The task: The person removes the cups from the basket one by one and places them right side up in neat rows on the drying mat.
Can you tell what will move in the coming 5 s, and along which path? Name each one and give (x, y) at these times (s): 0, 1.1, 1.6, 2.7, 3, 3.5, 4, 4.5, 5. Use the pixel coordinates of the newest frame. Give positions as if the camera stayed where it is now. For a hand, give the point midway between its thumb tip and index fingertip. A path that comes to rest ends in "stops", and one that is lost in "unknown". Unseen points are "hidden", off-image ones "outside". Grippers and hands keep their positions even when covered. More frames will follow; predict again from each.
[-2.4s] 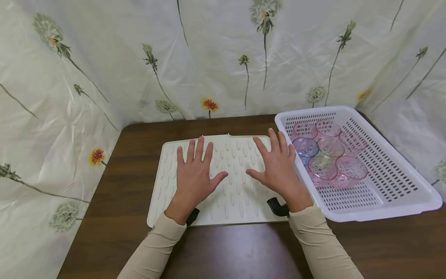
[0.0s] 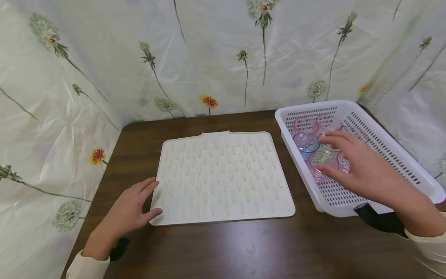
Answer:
clear pink cup: (350, 166) (350, 166) (350, 166) (351, 165) (355, 162) (364, 153) (367, 137) (357, 125) (315, 117)
left hand: (171, 194) (173, 205) stops
right hand: (323, 156) (360, 153) (358, 160) (350, 165) (355, 160) (367, 151) (368, 135) (357, 123) (317, 117)

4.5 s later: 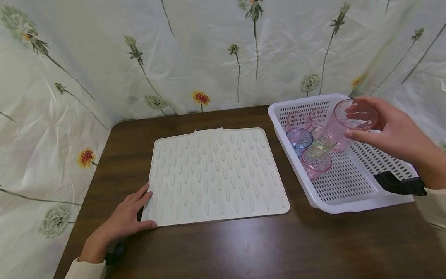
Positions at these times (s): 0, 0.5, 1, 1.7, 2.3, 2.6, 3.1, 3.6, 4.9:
clear pink cup: (350, 120) (308, 112) (257, 116) (210, 135) (198, 137) (198, 138) (183, 140) (174, 142) (171, 144)
right hand: (350, 118) (310, 113) (262, 114) (219, 134) (206, 132) (206, 134) (192, 136) (184, 138) (180, 142)

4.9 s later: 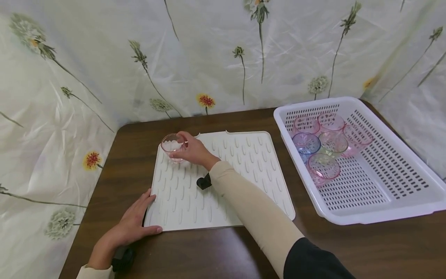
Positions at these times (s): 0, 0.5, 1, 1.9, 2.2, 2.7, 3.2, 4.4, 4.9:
clear pink cup: (323, 169) (323, 169) (323, 169) (323, 169) (323, 169) (323, 169) (323, 169) (327, 167) (329, 158)
right hand: (184, 145) (187, 145) (209, 126) (311, 146) (342, 166) (341, 164) (332, 165) (330, 167) (332, 155)

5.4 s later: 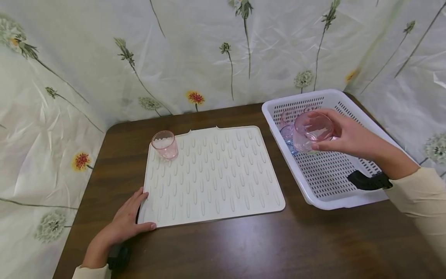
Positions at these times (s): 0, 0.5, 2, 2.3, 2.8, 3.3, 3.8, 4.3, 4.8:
clear pink cup: (311, 131) (278, 118) (200, 122) (193, 131) (191, 136) (190, 140) stops
right hand: (313, 133) (280, 118) (209, 119) (202, 128) (199, 134) (198, 137) stops

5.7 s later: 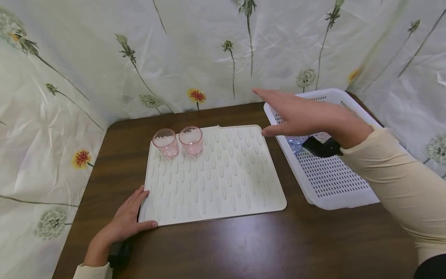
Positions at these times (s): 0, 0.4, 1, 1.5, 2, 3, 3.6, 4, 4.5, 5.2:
clear pink cup: hidden hidden (341, 131) (341, 131) (340, 129) (345, 145) (346, 147) (345, 148) (345, 148) (350, 140)
right hand: (263, 111) (309, 112) (351, 117) (349, 120) (344, 123) (352, 138) (350, 142) (347, 144) (345, 147) (348, 138)

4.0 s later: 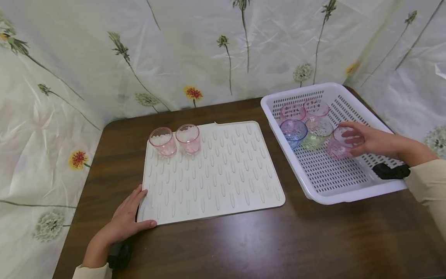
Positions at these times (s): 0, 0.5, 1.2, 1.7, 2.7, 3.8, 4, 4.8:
clear pink cup: (343, 143) (343, 143) (347, 135) (347, 128) (321, 111) (236, 108) (227, 109) (213, 121)
right hand: (344, 139) (342, 142) (346, 133) (347, 127) (323, 112) (244, 106) (235, 108) (221, 118)

